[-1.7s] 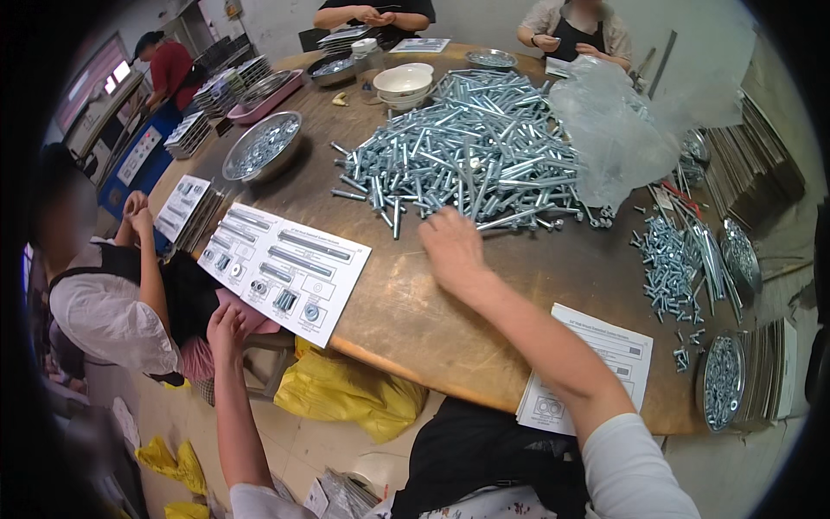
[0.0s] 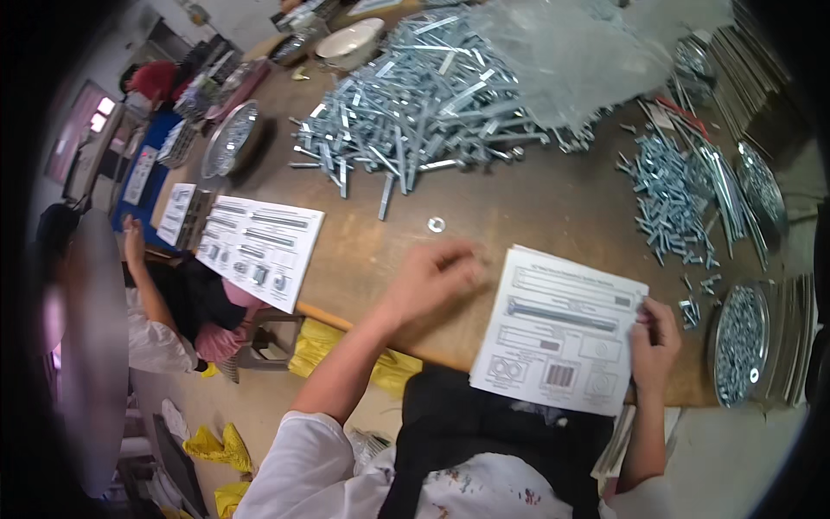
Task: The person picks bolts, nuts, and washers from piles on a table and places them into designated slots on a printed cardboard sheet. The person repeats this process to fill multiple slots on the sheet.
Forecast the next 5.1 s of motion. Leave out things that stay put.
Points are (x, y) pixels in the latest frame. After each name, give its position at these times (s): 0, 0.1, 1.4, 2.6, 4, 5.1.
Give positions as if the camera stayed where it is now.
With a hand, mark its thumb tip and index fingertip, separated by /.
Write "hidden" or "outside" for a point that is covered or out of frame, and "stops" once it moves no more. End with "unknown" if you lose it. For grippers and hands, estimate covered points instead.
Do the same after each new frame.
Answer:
long hex bolt: (562, 315) (562, 315) (562, 315) (562, 315) (580, 279) (564, 277)
medium hex bolt: hidden hidden hidden (576, 258) (550, 304) (550, 304)
bunch of small bolts: hidden hidden hidden (682, 308) (681, 295) (599, 371)
left hand: (464, 275)/(466, 256) (437, 230)/(434, 219) (490, 339)/(491, 321) (499, 241)/(507, 231) (577, 240)/(581, 232) (586, 391)/(583, 367)
right hand: (626, 319)/(631, 300) (634, 309)/(638, 288) (534, 340)/(535, 333) (556, 263)/(551, 262) (676, 312)/(686, 289) (599, 374)/(604, 365)

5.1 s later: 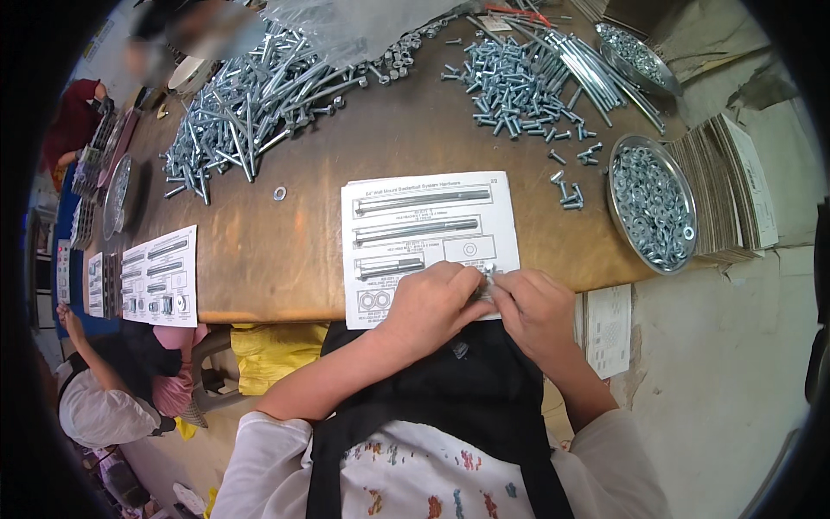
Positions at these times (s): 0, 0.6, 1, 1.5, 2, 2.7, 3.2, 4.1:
bunch of small bolts: (490, 282) (483, 282) (483, 282) (478, 280) (481, 282) (482, 284) (470, 284) (439, 285)
left hand: (489, 309)/(474, 284) (549, 181)/(550, 172) (463, 269)/(452, 253) (470, 298)/(469, 261) (481, 300)/(485, 252) (484, 299)/(491, 259) (544, 357)/(565, 284) (327, 203)/(333, 189)
right hand: (498, 286)/(498, 275) (564, 213)/(572, 204) (516, 245)/(517, 234) (508, 265)/(502, 255) (496, 270)/(496, 261) (500, 272)/(498, 266) (494, 132)/(492, 124) (388, 213)/(382, 195)

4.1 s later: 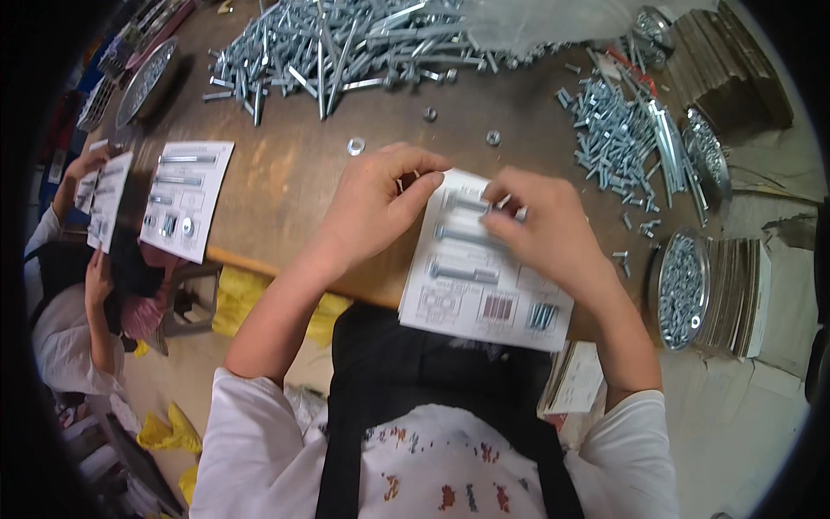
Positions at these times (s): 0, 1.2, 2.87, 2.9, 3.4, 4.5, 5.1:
bunch of small bolts: (542, 317) (542, 317) (542, 317) (542, 317) (525, 319) (501, 309) (501, 309)
steel lock nut: (499, 208) (435, 299) hidden hidden hidden (433, 298) (433, 298)
steel lock nut: (517, 213) (452, 308) stops
small stack of washers: hidden hidden (681, 301) (687, 306) (693, 278) (557, 327) (550, 334)
left hand: (431, 183)/(439, 169) (435, 307)/(437, 288) (448, 320)/(464, 293) (444, 320)/(460, 296) (478, 331)/(495, 318) (565, 311)/(576, 310) (548, 315)/(562, 304)
right hand: (490, 221)/(491, 200) (458, 316)/(461, 307) (663, 296)/(674, 281) (680, 296)/(689, 284) (691, 280)/(693, 274) (671, 271)/(674, 267) (565, 338)/(574, 330)

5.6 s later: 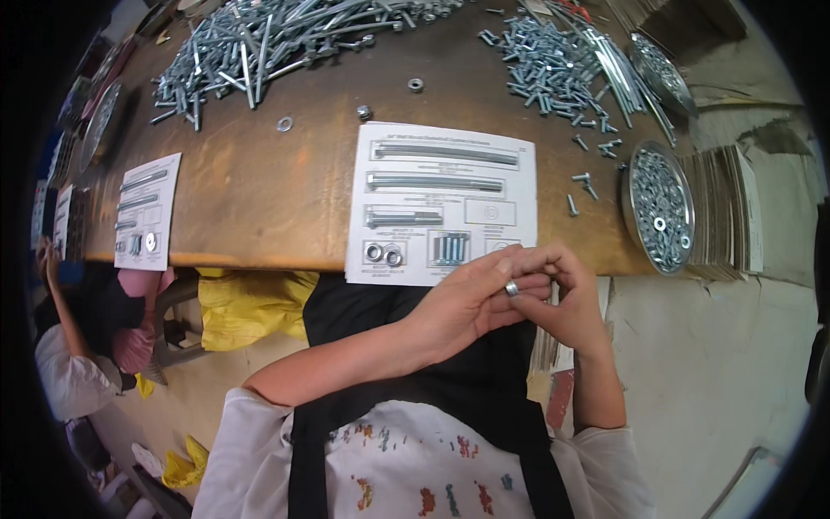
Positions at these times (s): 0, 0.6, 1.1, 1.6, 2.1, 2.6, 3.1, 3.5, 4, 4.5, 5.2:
printed cardboard sheet filled with hardware: (147, 213) (147, 213) (147, 213) (147, 213) (147, 213) (147, 213) (147, 213) (147, 213) (147, 213) (147, 213) (89, 228)
printed cardboard sheet: (442, 205) (442, 205) (442, 205) (442, 205) (441, 206) (441, 210) (443, 221) (435, 228) (273, 215) (222, 211) (156, 218)
long hex bolt: (446, 153) (446, 153) (446, 153) (446, 153) (446, 153) (446, 159) (459, 175) (457, 181) (268, 161) (215, 163) (153, 177)
medium hex bolt: (434, 183) (434, 183) (434, 183) (434, 183) (434, 183) (432, 189) (441, 205) (437, 208) (257, 193) (205, 192) (139, 202)
short hex bolt: (403, 217) (403, 217) (403, 217) (402, 220) (404, 219) (397, 219) (402, 231) (390, 235) (227, 226) (183, 223) (125, 229)
bunch of small bolts: (450, 248) (450, 248) (450, 248) (450, 248) (450, 248) (444, 255) (442, 273) (427, 282) (254, 257) (205, 245) (139, 245)
steel lock nut: (372, 252) (372, 253) (374, 254) (374, 254) (374, 254) (368, 254) (367, 262) (349, 265) (201, 261) (164, 252) (114, 250)
steel lock nut: (393, 257) (393, 257) (393, 257) (393, 257) (393, 257) (387, 258) (387, 267) (371, 270) (218, 260) (176, 251) (120, 250)
small stack of washers: (511, 288) (506, 267) (501, 251) (501, 251) (501, 251) (498, 259) (495, 287) (481, 299) (307, 256) (247, 242) (172, 241)
left hand: (506, 254)/(535, 254) (362, 261)/(360, 244) (361, 268)/(358, 244) (365, 233)/(367, 213) (344, 241)/(342, 220) (346, 289)/(346, 263) (344, 288)/(345, 266) (339, 284)/(343, 268) (215, 275)/(217, 262) (186, 269)/(189, 264) (131, 266)/(138, 258)
right hand: (514, 292)/(522, 267) (441, 280)/(442, 255) (496, 217)/(503, 200) (448, 224)/(448, 215) (539, 149)/(533, 138) (534, 156)/(532, 151) (546, 183)/(545, 182) (548, 195)/(541, 185) (366, 135)/(362, 136) (302, 129)/(301, 130) (202, 158)/(202, 154)

